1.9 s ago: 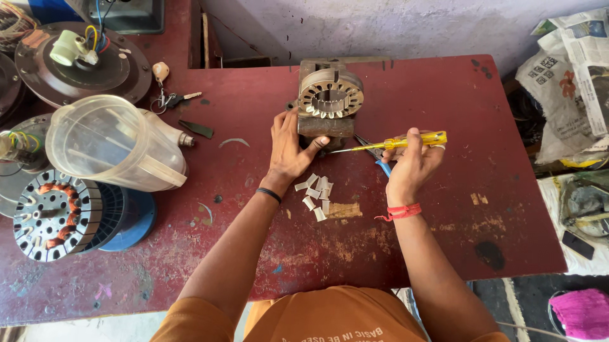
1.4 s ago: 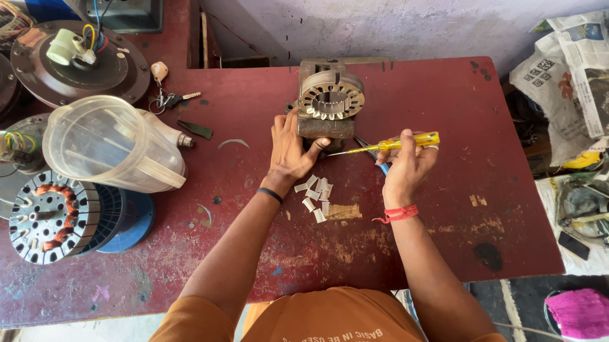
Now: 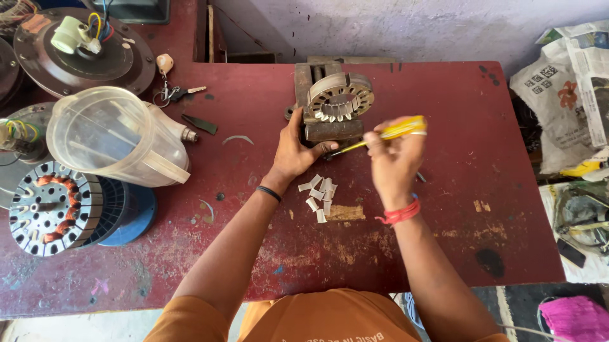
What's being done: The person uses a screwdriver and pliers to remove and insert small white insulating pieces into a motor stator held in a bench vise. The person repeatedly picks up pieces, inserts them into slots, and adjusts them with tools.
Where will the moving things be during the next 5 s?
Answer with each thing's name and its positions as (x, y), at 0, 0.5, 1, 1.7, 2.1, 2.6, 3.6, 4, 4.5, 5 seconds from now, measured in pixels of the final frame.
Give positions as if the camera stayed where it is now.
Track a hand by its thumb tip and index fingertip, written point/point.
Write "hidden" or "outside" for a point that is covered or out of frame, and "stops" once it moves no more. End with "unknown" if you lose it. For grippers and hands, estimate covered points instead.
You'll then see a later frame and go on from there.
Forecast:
yellow-handled screwdriver: (381, 137) (318, 145) (279, 155) (255, 176) (282, 220) stops
left hand: (337, 146)/(314, 108) (320, 156)/(301, 115) (278, 160)/(286, 150) (253, 170)/(241, 156) (281, 155)/(254, 126) (323, 109)/(318, 94) (356, 86)/(346, 72) (366, 90)/(358, 77) (369, 95)/(360, 81) (369, 96)/(361, 84)
right hand: (370, 129)/(391, 119) (299, 151)/(308, 134) (339, 157)/(341, 152) (324, 158)/(332, 161) (326, 162)/(333, 167) (325, 161)/(335, 169) (324, 160)/(332, 166) (324, 160)/(332, 168) stops

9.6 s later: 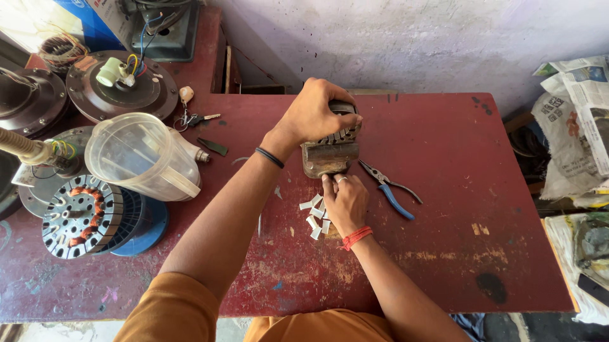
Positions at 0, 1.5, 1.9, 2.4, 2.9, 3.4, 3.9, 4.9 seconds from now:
blue-handled needle-nose pliers: (385, 182) (385, 182) (385, 182) (385, 182) (382, 189) (381, 193) (368, 170) (369, 174)
right hand: (324, 176)/(332, 187) (323, 178)/(335, 183) (325, 177)/(333, 189) (377, 204)/(391, 179) (379, 211)/(370, 181) (376, 198)/(379, 190) (363, 166)/(366, 163) (367, 181)/(377, 197)

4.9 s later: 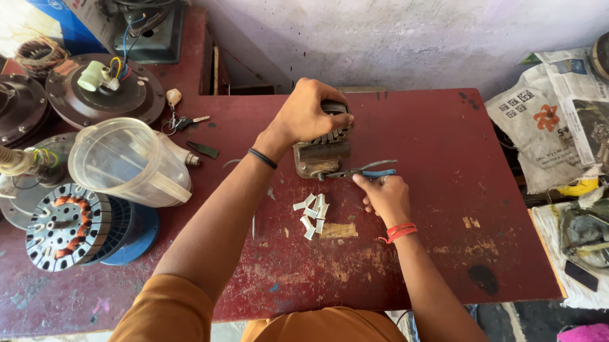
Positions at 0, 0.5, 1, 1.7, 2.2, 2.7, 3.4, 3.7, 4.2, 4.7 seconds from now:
blue-handled needle-nose pliers: (360, 173) (364, 174) (398, 166) stops
right hand: (358, 180)/(369, 195) (368, 177)/(365, 173) (316, 181)/(323, 178) (316, 180)/(322, 180) stops

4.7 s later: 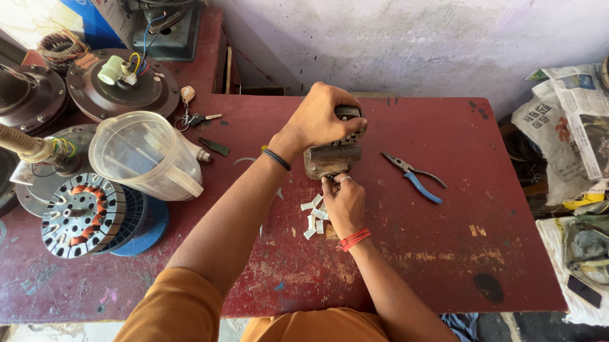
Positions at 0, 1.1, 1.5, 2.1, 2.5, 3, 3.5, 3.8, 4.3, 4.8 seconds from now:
yellow-handled screwdriver: (261, 231) (261, 231) (261, 231) (290, 212) (349, 197) (377, 165) (367, 164) (377, 158) (382, 162) (387, 161)
right hand: (324, 178)/(329, 183) (319, 179)/(325, 187) (256, 200)/(276, 198) (290, 228)/(292, 221) (360, 219)/(359, 216) (355, 170)/(354, 167) (345, 171)/(347, 169) (354, 163)/(358, 164) (361, 165)/(362, 166) (361, 162)/(443, 141)

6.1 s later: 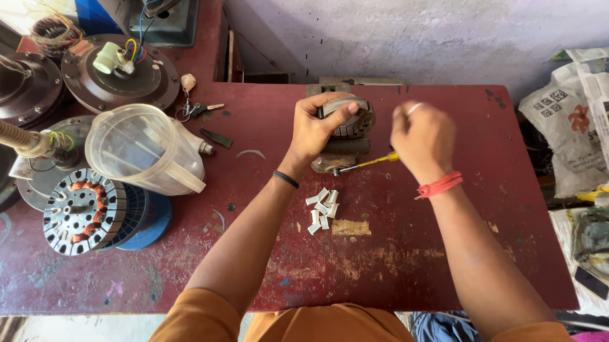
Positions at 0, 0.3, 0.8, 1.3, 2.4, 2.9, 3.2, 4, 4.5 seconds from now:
yellow-handled screwdriver: (388, 158) (388, 158) (388, 158) (388, 158) (400, 168) (387, 155) (395, 166) (398, 211) (398, 211)
left hand: (354, 107)/(354, 100) (356, 107)/(355, 100) (355, 109)/(353, 100) (357, 111)/(355, 105) (348, 102)/(352, 102) (347, 100)/(352, 106) stops
right hand: (397, 109)/(400, 119) (418, 81)/(413, 109) (414, 95)/(408, 120) (378, 136)/(380, 140) (400, 175)/(400, 163) (396, 155)/(387, 148) (396, 171)/(397, 165) (435, 178)/(423, 163) (410, 186)/(409, 165)

